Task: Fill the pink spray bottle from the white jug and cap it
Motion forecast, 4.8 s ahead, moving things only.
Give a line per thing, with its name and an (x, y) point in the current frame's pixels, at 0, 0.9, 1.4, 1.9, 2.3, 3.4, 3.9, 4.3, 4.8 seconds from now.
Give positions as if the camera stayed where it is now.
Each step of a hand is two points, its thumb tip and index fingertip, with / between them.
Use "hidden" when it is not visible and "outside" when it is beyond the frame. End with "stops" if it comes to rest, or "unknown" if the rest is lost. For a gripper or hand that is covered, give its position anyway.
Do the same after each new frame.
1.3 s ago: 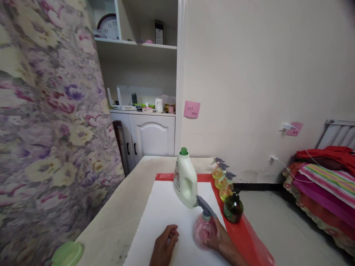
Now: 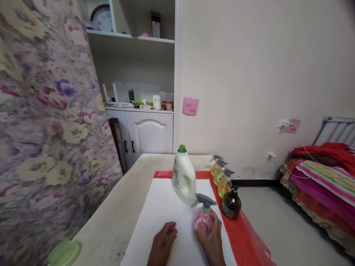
pink spray bottle: (205, 222) (228, 226) (241, 228) stops

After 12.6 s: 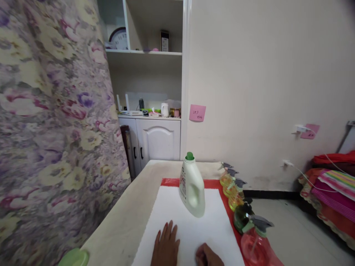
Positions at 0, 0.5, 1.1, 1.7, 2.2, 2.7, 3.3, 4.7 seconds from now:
white detergent jug with green spout: (192, 186) (192, 186) (192, 186) (192, 186) (192, 186) (190, 186) (188, 191) (190, 195)

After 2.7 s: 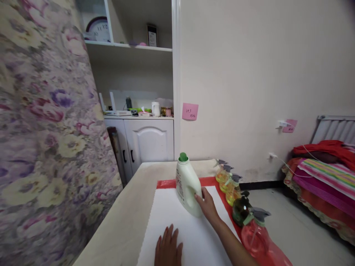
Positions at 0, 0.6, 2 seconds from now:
white detergent jug with green spout: (188, 187) (187, 192) (189, 196)
right hand: (196, 195)/(196, 192) (187, 202)/(187, 197) (186, 217)/(185, 213)

